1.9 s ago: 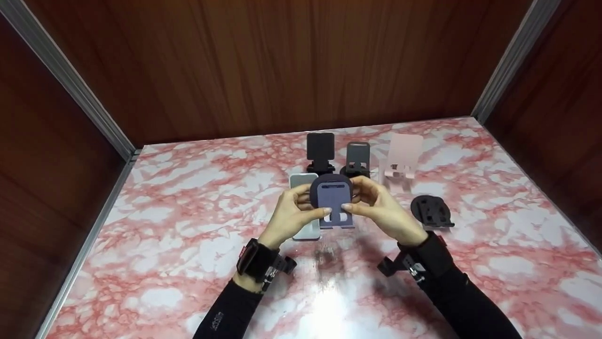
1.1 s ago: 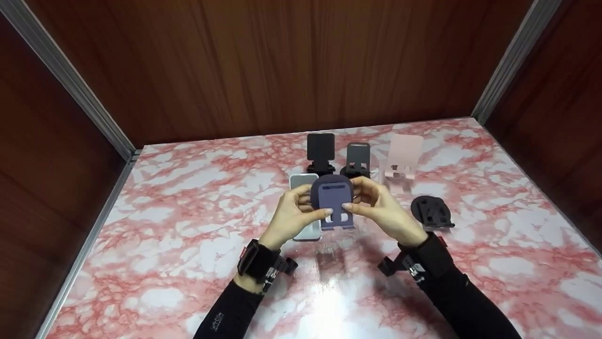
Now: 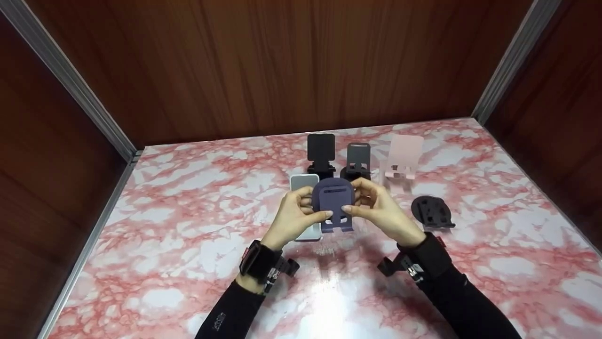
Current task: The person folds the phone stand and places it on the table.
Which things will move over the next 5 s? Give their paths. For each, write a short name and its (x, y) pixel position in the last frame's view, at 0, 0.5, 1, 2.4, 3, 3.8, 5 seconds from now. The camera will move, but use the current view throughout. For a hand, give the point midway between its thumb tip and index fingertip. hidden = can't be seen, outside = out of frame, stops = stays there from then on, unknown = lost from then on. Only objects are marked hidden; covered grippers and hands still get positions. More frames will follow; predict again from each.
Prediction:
purple round-base phone stand: (334, 202) (335, 202) (334, 202) (343, 198) (367, 191) (391, 204) (389, 212)
left hand: (335, 202) (335, 202) (336, 201) (329, 189) (316, 178) (291, 188) (287, 191)
right hand: (348, 198) (348, 200) (349, 198) (357, 194) (381, 187) (402, 197) (401, 204)

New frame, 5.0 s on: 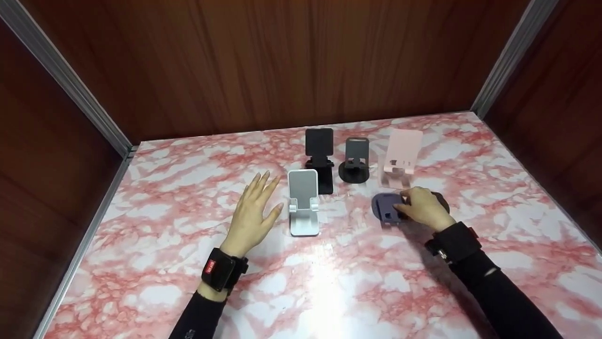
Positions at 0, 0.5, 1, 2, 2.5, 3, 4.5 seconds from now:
white folding phone stand: (303, 202) (303, 202) (303, 202) (304, 203) (301, 203) (312, 200) (316, 197)
left hand: (285, 187) (284, 188) (285, 186) (300, 181) (300, 185) (307, 184) (308, 183)
right hand: (400, 199) (397, 191) (383, 185) (366, 192) (361, 195) (345, 205) (330, 220)

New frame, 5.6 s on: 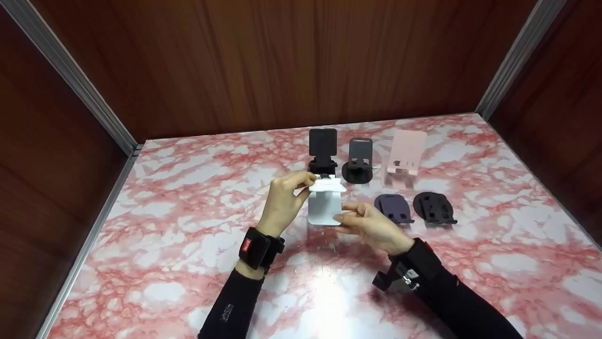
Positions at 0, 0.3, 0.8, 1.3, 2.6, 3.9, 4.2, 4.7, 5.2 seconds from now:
white folding phone stand: (325, 199) (327, 198) (329, 198) (331, 196) (333, 195) (333, 195) (333, 195) (334, 195) (340, 191)
left hand: (318, 184) (319, 187) (321, 187) (317, 174) (327, 198) (328, 205) (328, 205) (327, 206) (331, 196)
right hand: (337, 212) (345, 197) (343, 200) (346, 199) (345, 202) (344, 205) (344, 206) (346, 205) (352, 200)

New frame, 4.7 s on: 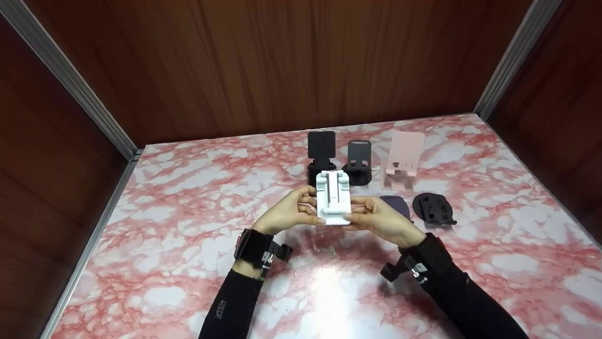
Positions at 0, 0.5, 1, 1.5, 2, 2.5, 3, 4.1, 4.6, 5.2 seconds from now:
white folding phone stand: (333, 198) (339, 194) (352, 190) (356, 205) (355, 209) (353, 213) (351, 212) (353, 212) stops
left hand: (327, 208) (330, 199) (316, 181) (308, 180) (309, 182) unknown
right hand: (345, 207) (351, 202) (362, 199) (366, 210) (367, 208) (374, 198) (363, 218) (376, 219) (371, 197) (418, 155)

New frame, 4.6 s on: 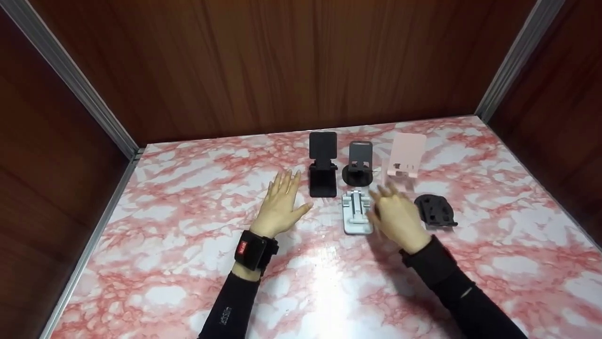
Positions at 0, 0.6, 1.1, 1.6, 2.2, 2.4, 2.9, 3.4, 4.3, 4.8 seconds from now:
pink folding phone stand: (405, 160) (405, 160) (405, 160) (405, 161) (406, 159) (408, 159) (386, 169) (365, 179) (350, 183) (347, 184)
right hand: (372, 198) (420, 157) (423, 155) (420, 159) (424, 155) (426, 155) (405, 164) (387, 174) (366, 170) (367, 178)

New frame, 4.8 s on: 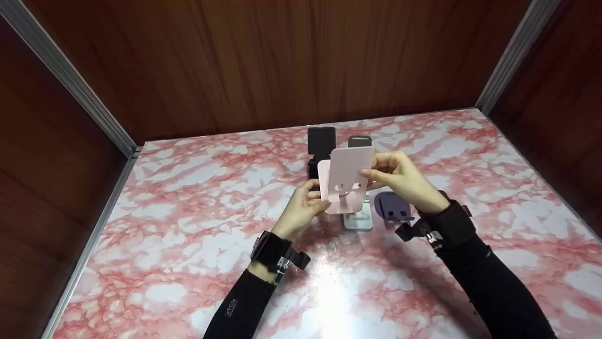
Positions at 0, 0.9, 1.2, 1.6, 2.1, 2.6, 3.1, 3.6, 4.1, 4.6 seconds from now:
right hand: (366, 173) (364, 186) (364, 186) (366, 178) (364, 175) (362, 178) (362, 180) (359, 182) stops

